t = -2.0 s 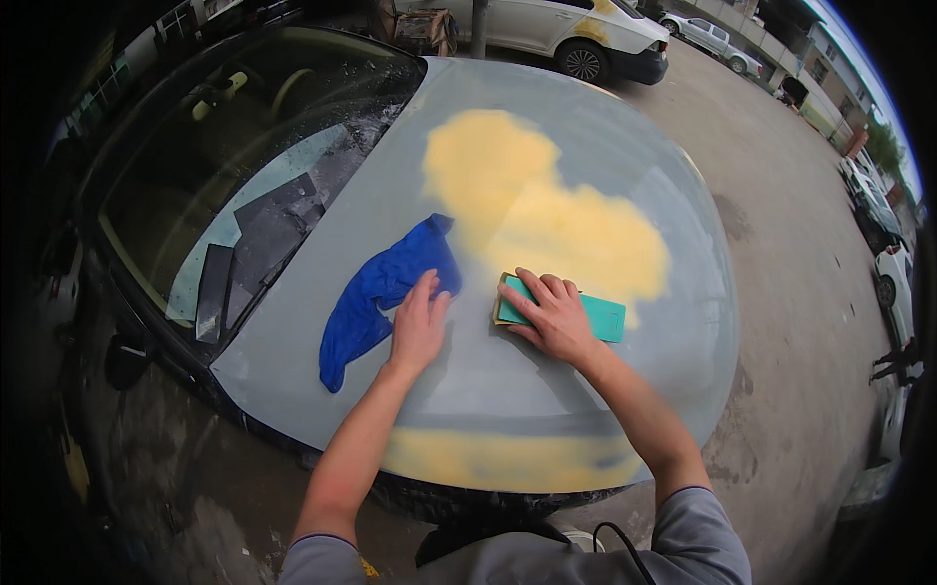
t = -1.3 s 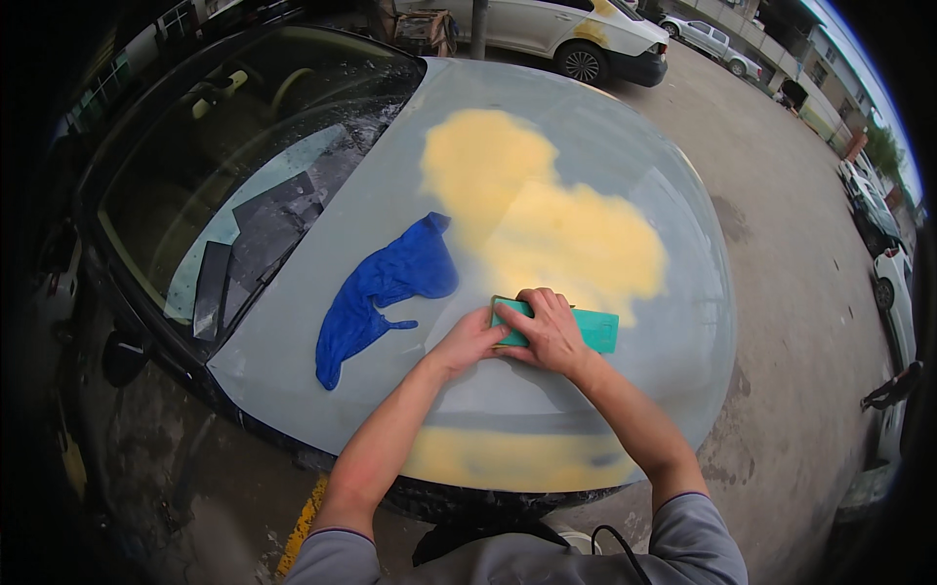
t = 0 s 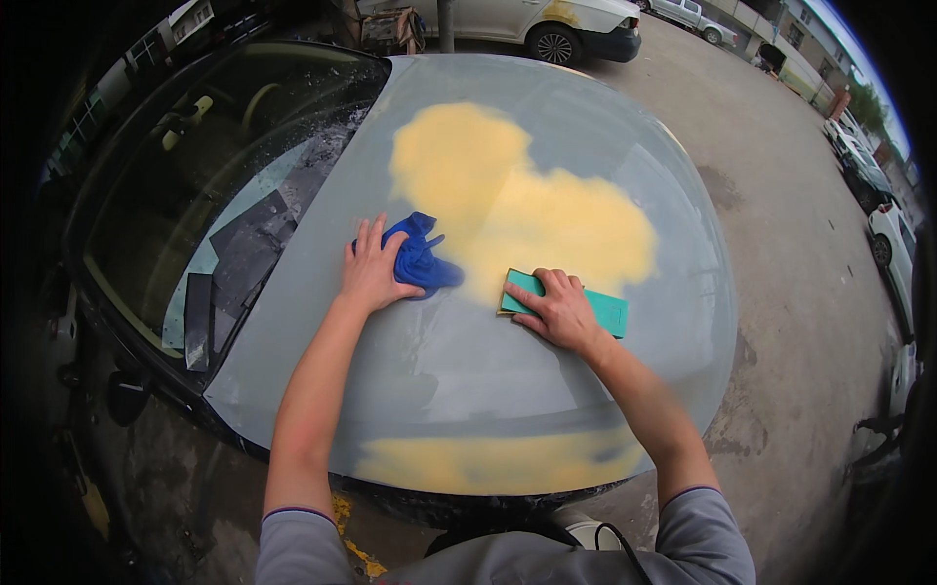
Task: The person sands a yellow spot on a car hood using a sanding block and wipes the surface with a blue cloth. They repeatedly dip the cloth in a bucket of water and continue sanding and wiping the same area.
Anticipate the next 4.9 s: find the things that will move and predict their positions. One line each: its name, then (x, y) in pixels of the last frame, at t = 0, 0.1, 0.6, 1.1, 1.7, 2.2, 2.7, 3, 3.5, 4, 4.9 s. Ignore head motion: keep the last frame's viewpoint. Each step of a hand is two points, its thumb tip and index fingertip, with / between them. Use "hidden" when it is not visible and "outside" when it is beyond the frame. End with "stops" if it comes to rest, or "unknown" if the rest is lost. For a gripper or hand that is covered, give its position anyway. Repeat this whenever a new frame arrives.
blue cloth: (413, 256) (416, 255) (444, 242) (346, 254) (317, 274) (313, 275) (316, 274) (329, 266) (327, 272) (497, 236) (337, 290)
teal sanding block: (565, 306) (566, 306) (536, 280) (510, 247) (510, 300) (540, 310) (563, 314) (539, 246) (537, 288) (556, 316) (535, 264)
left hand: (414, 297)/(404, 229) (416, 299)/(414, 227) (446, 251)/(443, 228) (343, 263)/(328, 244) (312, 292)/(299, 267) (307, 291)/(294, 268) (305, 288)/(292, 265) (315, 281)/(304, 257) (324, 285)/(306, 263) (496, 244)/(477, 221) (326, 301)/(311, 279)
right hand: (519, 318)/(509, 285) (519, 318)/(509, 285) (491, 294)/(477, 268) (469, 258)/(456, 235) (483, 323)/(462, 302) (515, 332)/(492, 312) (538, 335)/(516, 315) (505, 257)/(489, 237) (496, 297)/(481, 276) (515, 326)/(498, 308) (497, 277)/(480, 260)

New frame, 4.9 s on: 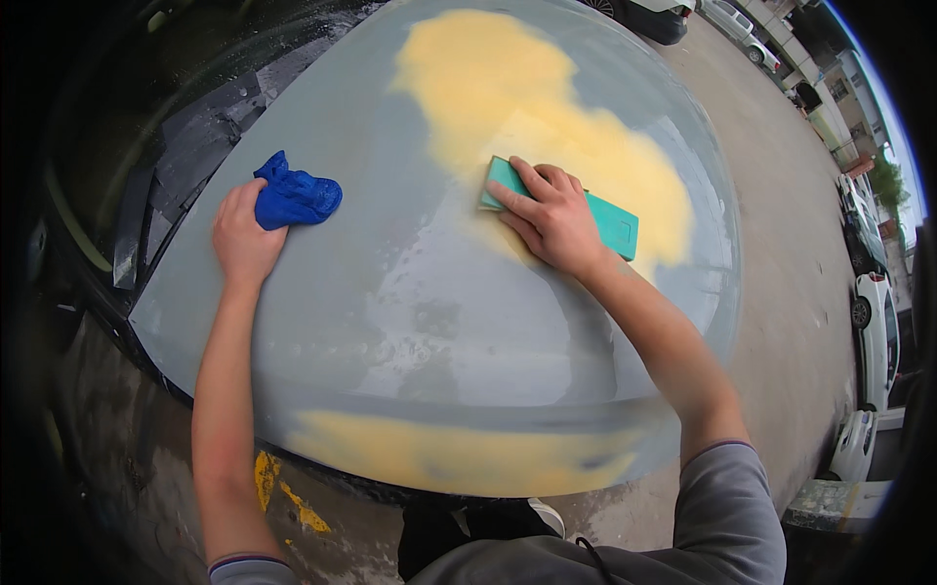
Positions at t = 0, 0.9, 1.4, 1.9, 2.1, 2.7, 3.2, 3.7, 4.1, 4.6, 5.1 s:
blue cloth: (291, 196) (301, 194) (275, 202) (282, 194) (284, 200) (443, 140) (509, 127) (301, 215) (300, 210) (287, 213) (281, 216)
teal sanding block: (562, 211) (564, 214) (588, 282) (574, 241) (566, 242) (555, 231) (551, 221) (556, 272) (540, 219) (603, 263) (639, 302)
left hand: (277, 212)/(263, 180) (283, 210)/(269, 181) (259, 220)/(244, 189) (268, 212)/(252, 184) (270, 216)/(255, 190) (441, 153)/(421, 123) (495, 142)/(467, 112) (297, 229)/(276, 198) (294, 226)/(274, 194) (279, 227)/(260, 198) (271, 231)/(254, 200)
right hand: (508, 215)/(492, 189) (515, 234)/(496, 204) (542, 294)/(526, 274) (529, 255)/(507, 230) (517, 252)/(496, 226) (501, 236)/(479, 213) (493, 219)/(473, 198) (512, 288)/(487, 269) (496, 232)/(468, 212) (563, 272)/(547, 251) (601, 314)/(589, 289)

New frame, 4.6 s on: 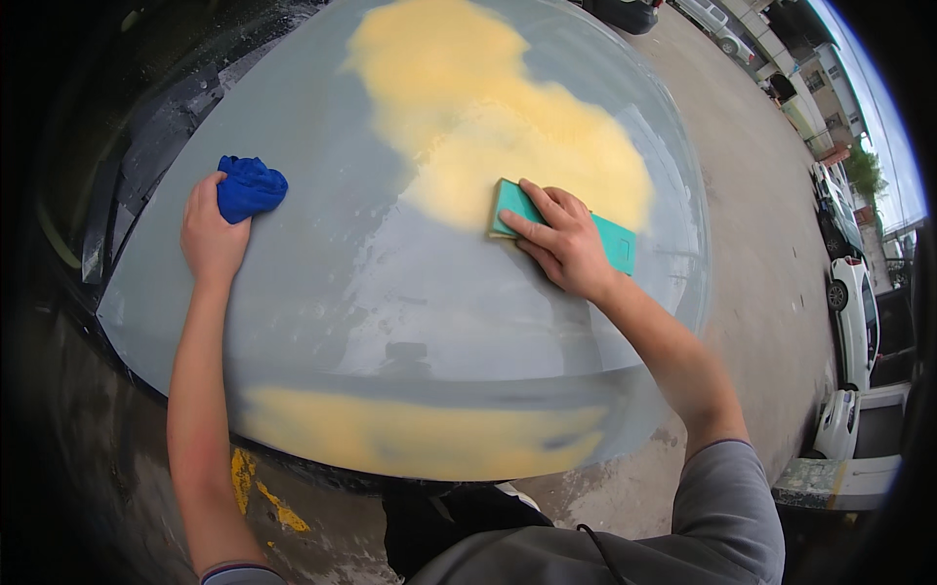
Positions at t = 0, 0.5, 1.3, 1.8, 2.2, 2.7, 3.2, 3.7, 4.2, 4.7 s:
blue cloth: (247, 189) (243, 192) (251, 187) (241, 191) (256, 183) (250, 188) (253, 190) (242, 155) (253, 149) (245, 155)
teal sanding block: (565, 231) (605, 272) (593, 201) (615, 225) (572, 170) (540, 179) (478, 188) (438, 227) (420, 218) (403, 173)
left hand: (240, 203)/(222, 175) (233, 208)/(216, 177) (239, 204)/(227, 170) (228, 208)/(215, 176) (241, 200)/(229, 168) (241, 204)/(225, 173) (251, 207)/(228, 178) (238, 172)/(218, 146) (248, 165)/(228, 141) (238, 172)/(221, 146)
right hand: (524, 242)/(504, 219) (566, 286)/(550, 258) (550, 201)/(535, 177) (576, 232)/(563, 205) (524, 168)/(507, 145) (491, 182)/(473, 158) (429, 198)/(405, 175) (393, 243)/(365, 215) (375, 225)/(349, 199) (365, 185)/(339, 157)

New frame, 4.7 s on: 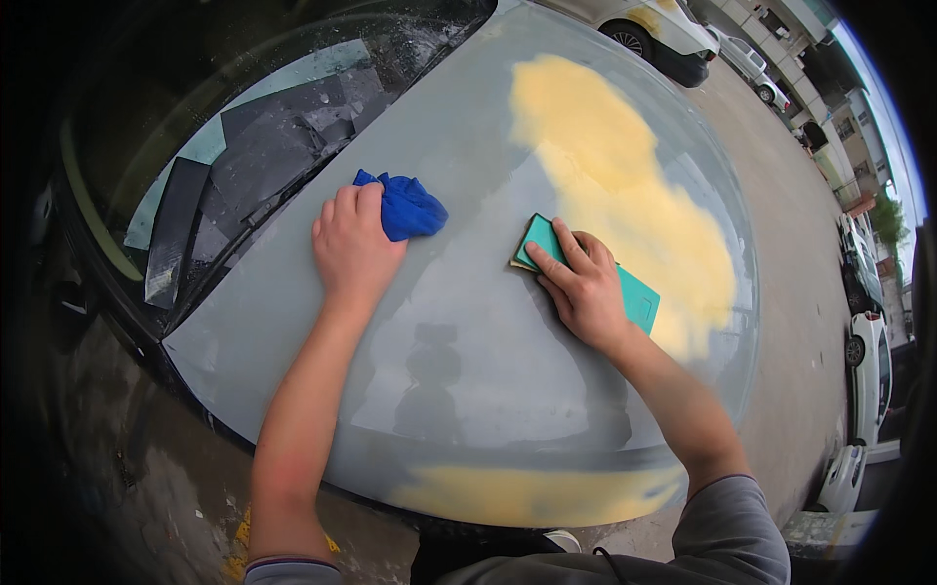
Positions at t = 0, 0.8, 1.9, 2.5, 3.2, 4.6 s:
blue cloth: (406, 208) (444, 205) (440, 204) (437, 204) (431, 201) (393, 213)
teal sanding block: (589, 276) (587, 123) (630, 144) (625, 147) (611, 165) (661, 279)
left hand: (391, 223)/(376, 190) (434, 219)/(420, 187) (430, 221)/(414, 183) (422, 222)/(410, 184) (417, 217)/(404, 181) (381, 228)/(367, 192)
right hand: (542, 275)/(527, 245) (540, 105)/(534, 89) (586, 121)/(582, 105) (581, 120)/(577, 106) (562, 143)/(554, 123) (622, 271)/(619, 242)

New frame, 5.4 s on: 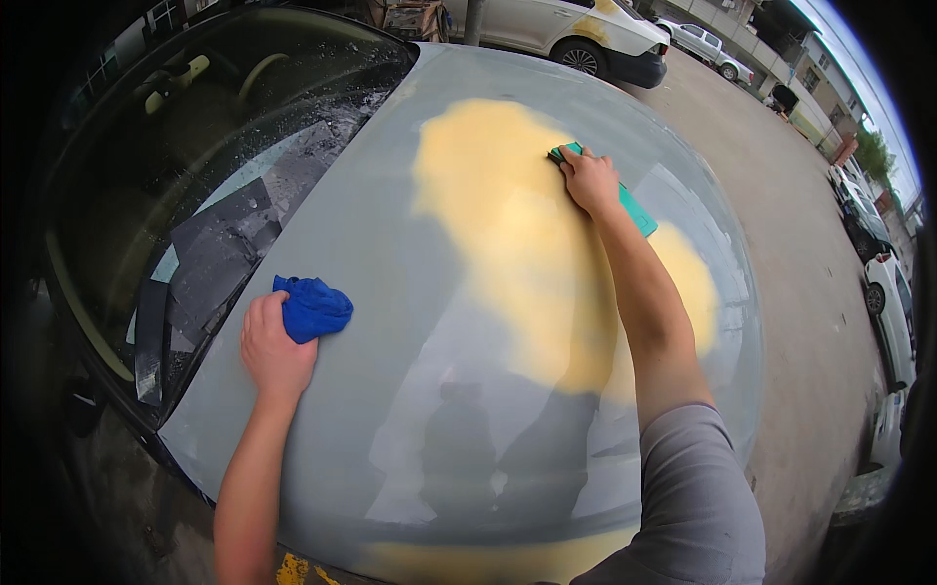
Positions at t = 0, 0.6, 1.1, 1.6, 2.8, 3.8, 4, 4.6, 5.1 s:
blue cloth: (312, 309) (304, 314) (297, 318) (295, 323) (296, 313) (301, 314) (307, 297) (292, 311) (294, 311)
teal sanding block: (606, 189) (600, 219) (592, 228) (592, 234) (615, 401) (537, 307) (510, 237) (524, 243) (628, 403)
left hand: (302, 325)/(280, 295) (296, 330)/(276, 301) (290, 335)/(269, 305) (290, 340)/(266, 312) (290, 326)/(268, 296) (294, 330)/(271, 300) (302, 317)/(279, 287) (287, 327)/(264, 297) (285, 329)/(265, 298)
right hand: (561, 168)/(555, 152) (558, 203)/(551, 183) (549, 213)/(542, 193) (551, 224)/(543, 201) (570, 406)/(558, 387) (489, 318)/(464, 295) (456, 243)/(439, 223) (470, 243)/(454, 220) (590, 420)/(577, 403)

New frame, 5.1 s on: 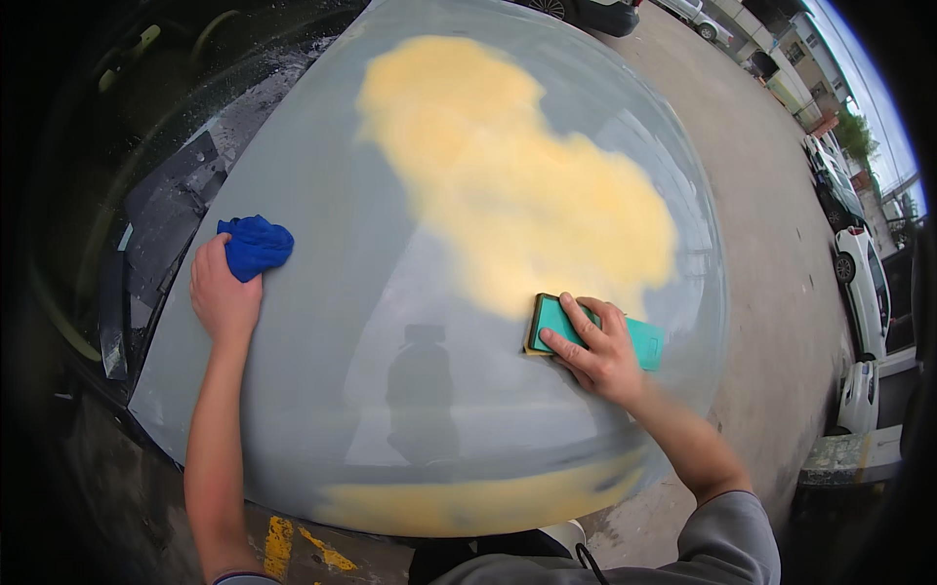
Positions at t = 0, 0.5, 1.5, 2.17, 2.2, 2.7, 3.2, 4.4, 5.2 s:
blue cloth: (255, 246) (242, 245) (265, 232) (573, 553) (566, 551) (543, 524) (651, 526) (417, 239) (358, 126)
teal sanding block: (596, 336) (567, 222) (660, 396) outside outside outside outside (644, 478) (603, 361)
left hand: (246, 266)/(225, 236) (234, 263)/(214, 235) (258, 251)/(242, 222) (546, 550)/(555, 537) (540, 547)/(548, 535) (506, 534)/(503, 529) (642, 529)/(645, 519) (281, 436)/(263, 389) (366, 110)/(349, 94)
right hand: (556, 354)/(540, 333) (519, 221)/(505, 194) (617, 394)/(625, 374) outside outside outside outside (696, 439)/(662, 438) (645, 325)/(604, 313)

